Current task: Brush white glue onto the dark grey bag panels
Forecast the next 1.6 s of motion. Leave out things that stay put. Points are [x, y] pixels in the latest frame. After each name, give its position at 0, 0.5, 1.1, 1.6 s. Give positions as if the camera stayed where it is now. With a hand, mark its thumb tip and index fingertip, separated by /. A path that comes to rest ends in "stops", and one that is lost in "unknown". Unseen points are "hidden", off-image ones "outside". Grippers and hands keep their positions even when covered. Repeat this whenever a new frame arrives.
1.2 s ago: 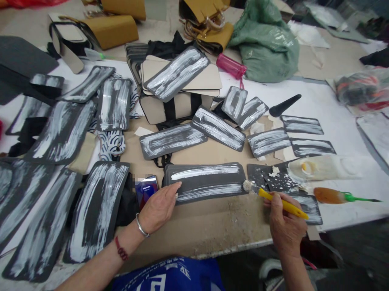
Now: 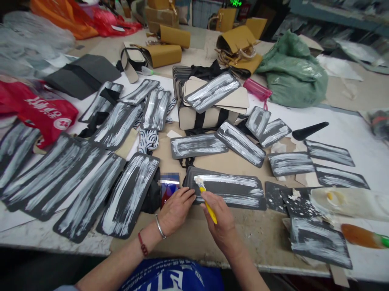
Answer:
yellow-handled glue brush: [207, 201] [253, 211] [286, 207] [255, 213]
left hand: [187, 205]/[196, 197] [181, 206]/[197, 198] [183, 207]/[197, 199] [176, 212]/[180, 209]
right hand: [207, 207]/[202, 196] [258, 214]/[253, 207] [283, 208]/[281, 199] [261, 210]/[250, 207]

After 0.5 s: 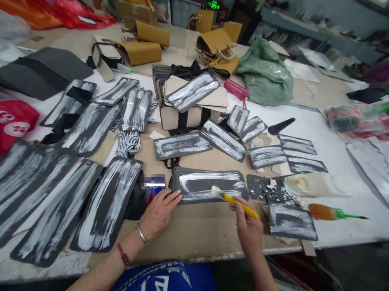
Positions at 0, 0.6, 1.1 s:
yellow-handled glue brush: [235, 203] [263, 195] [237, 204]
left hand: [167, 207]/[183, 198] [169, 208]/[184, 198] [162, 214]/[166, 211]
right hand: [240, 205]/[236, 199] [260, 197]/[259, 189] [242, 201]/[233, 200]

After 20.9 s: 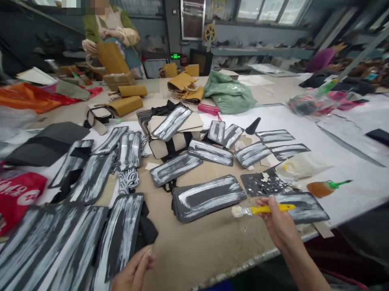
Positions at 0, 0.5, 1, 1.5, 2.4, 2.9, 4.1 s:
yellow-handled glue brush: [263, 209] [210, 202] [244, 195] [240, 204] [234, 207] [233, 207] [242, 206]
left hand: [153, 248]/[155, 240] [180, 215]/[175, 205] [181, 216]/[177, 204] [180, 218]/[176, 207] [183, 211]/[184, 205] [175, 198]/[178, 189] [183, 212]/[182, 209]
right hand: [270, 195]/[261, 199] [209, 196]/[207, 196] [242, 190]/[242, 192] [234, 203]/[229, 200] [230, 212]/[226, 207] [230, 212]/[225, 207] [238, 209]/[233, 205]

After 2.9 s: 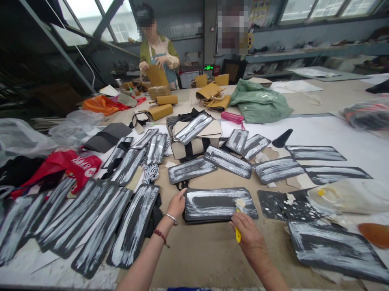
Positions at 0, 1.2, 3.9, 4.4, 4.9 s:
yellow-handled glue brush: [238, 221] [247, 222] hidden hidden outside
dark grey bag panel: [219, 205] [214, 207] [137, 222] [137, 222] hidden
left hand: [183, 198]/[188, 190] [187, 211]/[188, 210] [218, 290]/outside [181, 239]/[179, 220] [202, 231]/[208, 193]
right hand: [233, 225]/[230, 219] [241, 224]/[236, 217] unknown

